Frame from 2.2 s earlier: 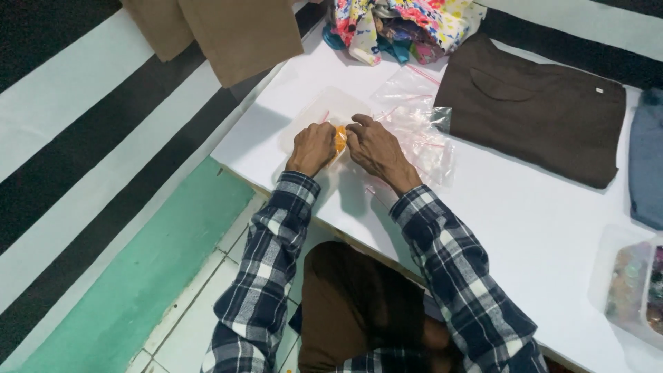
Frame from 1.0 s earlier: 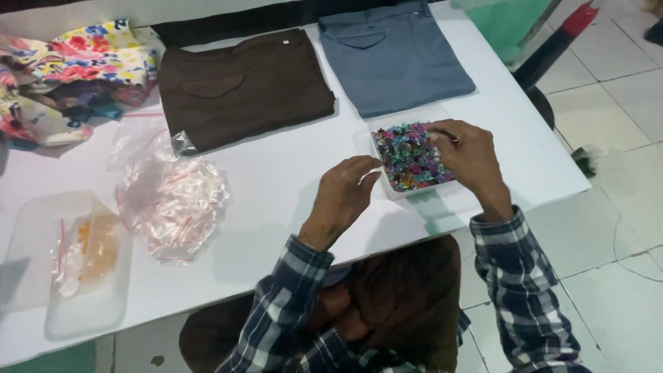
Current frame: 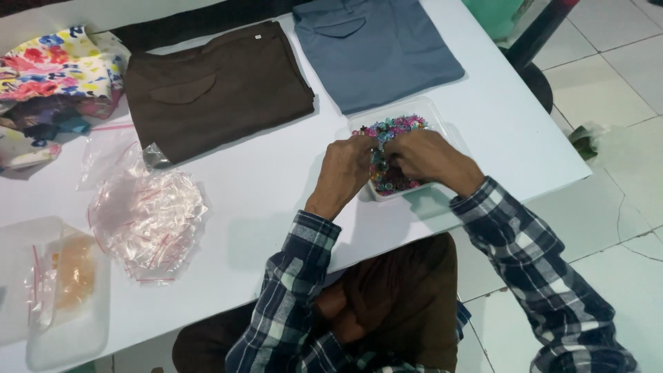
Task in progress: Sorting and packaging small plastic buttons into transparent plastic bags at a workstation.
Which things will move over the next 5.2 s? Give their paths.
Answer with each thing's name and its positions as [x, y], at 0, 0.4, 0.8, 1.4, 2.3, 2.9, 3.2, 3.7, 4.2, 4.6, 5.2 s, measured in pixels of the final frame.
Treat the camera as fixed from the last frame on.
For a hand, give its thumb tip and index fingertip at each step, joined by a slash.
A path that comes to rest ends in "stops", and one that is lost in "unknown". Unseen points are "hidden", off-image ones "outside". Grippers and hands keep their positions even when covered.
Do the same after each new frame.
few small orange buttons: hidden hidden hidden hidden hidden hidden hidden hidden [397, 149] [318, 173] [280, 173]
left hand: [367, 154]/[379, 143] [376, 160]/[377, 159] [374, 165]/[375, 164] [383, 159]/[387, 157] [390, 163]/[392, 152] [389, 165]/[391, 155] [390, 164]/[391, 155] [392, 162]/[392, 151] [396, 158]/[391, 149] [316, 183]/[303, 178] [274, 188]/[265, 179]
right hand: [401, 163]/[390, 160] [406, 166]/[400, 162] [411, 167]/[406, 162] [411, 165]/[407, 161] [401, 166]/[395, 151] [420, 167]/[411, 162] [412, 168]/[408, 165] [401, 161]/[397, 149] [399, 155]/[393, 142] [315, 179]/[314, 172] [274, 180]/[271, 169]

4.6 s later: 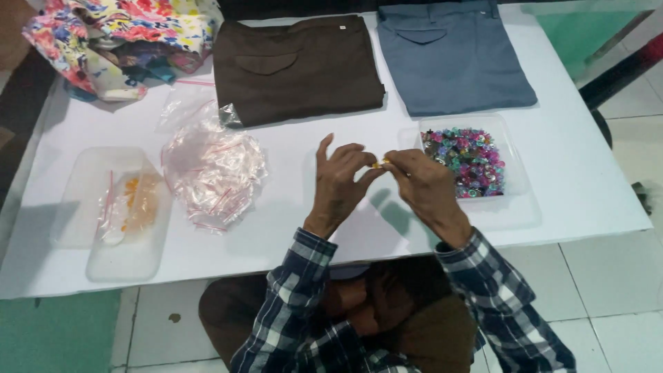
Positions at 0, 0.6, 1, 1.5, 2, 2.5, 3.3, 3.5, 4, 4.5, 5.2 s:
few small orange buttons: [379, 165] [337, 159] [335, 163] stops
left hand: [385, 170]/[376, 163] [336, 169]/[329, 159] [335, 167]/[330, 158] [395, 162]/[398, 154] [436, 171]/[449, 161] [444, 168]/[449, 167] [447, 158]/[457, 143] [454, 161]/[460, 143] [447, 157]/[454, 150] [441, 157]/[452, 148] [439, 164]/[450, 155]
right hand: [385, 167]/[385, 160] [338, 162]/[336, 151] [340, 162]/[335, 152] [422, 168]/[417, 161] [465, 163]/[460, 156] [474, 150]/[468, 141] [473, 156]/[465, 147] [465, 158]/[458, 146] [477, 148]/[474, 141] [468, 146]/[461, 140] [491, 146]/[482, 144]

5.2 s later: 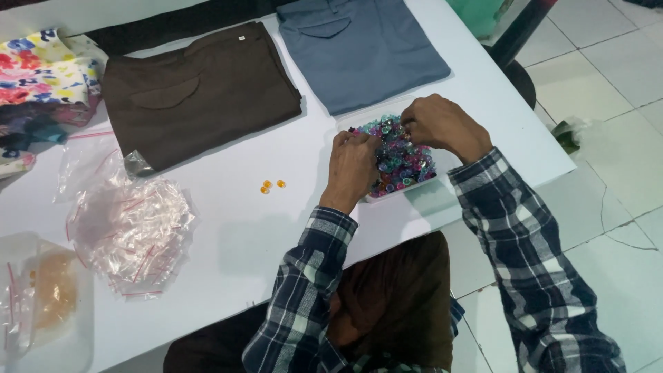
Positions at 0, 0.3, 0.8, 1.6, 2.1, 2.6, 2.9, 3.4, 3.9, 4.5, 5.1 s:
left hand: [370, 158]/[378, 147] [369, 156]/[377, 138] [367, 156]/[377, 137] [377, 152]/[377, 131] [378, 152]/[381, 139] [377, 148]/[378, 131] [381, 150]/[382, 134] [379, 153]/[383, 145] [372, 150]/[376, 143] [368, 145]/[373, 133] [366, 147]/[371, 138]
right hand: [412, 129]/[404, 129] [397, 139]/[389, 141] [414, 119]/[403, 119] [393, 136]/[391, 128] [400, 148]/[392, 142] [394, 135]/[387, 133] [396, 140]/[388, 136] [384, 147]/[374, 149] [397, 140]/[394, 134] [416, 145]/[401, 145] [389, 157]/[382, 152]

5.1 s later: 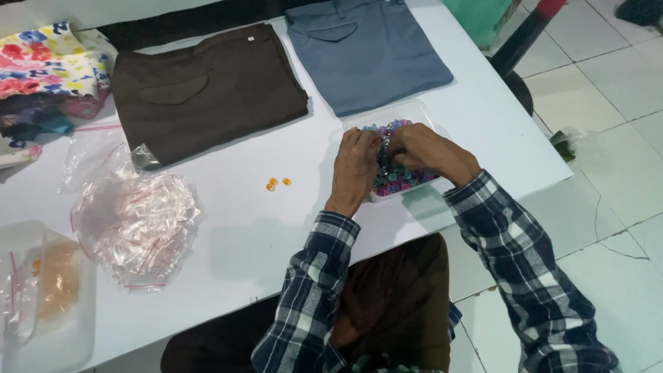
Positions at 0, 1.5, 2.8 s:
left hand: [374, 148]/[379, 139] [281, 198]/[271, 188] [277, 203]/[265, 185]
right hand: [396, 159]/[389, 153] [285, 196]/[279, 184] [279, 199]/[279, 175]

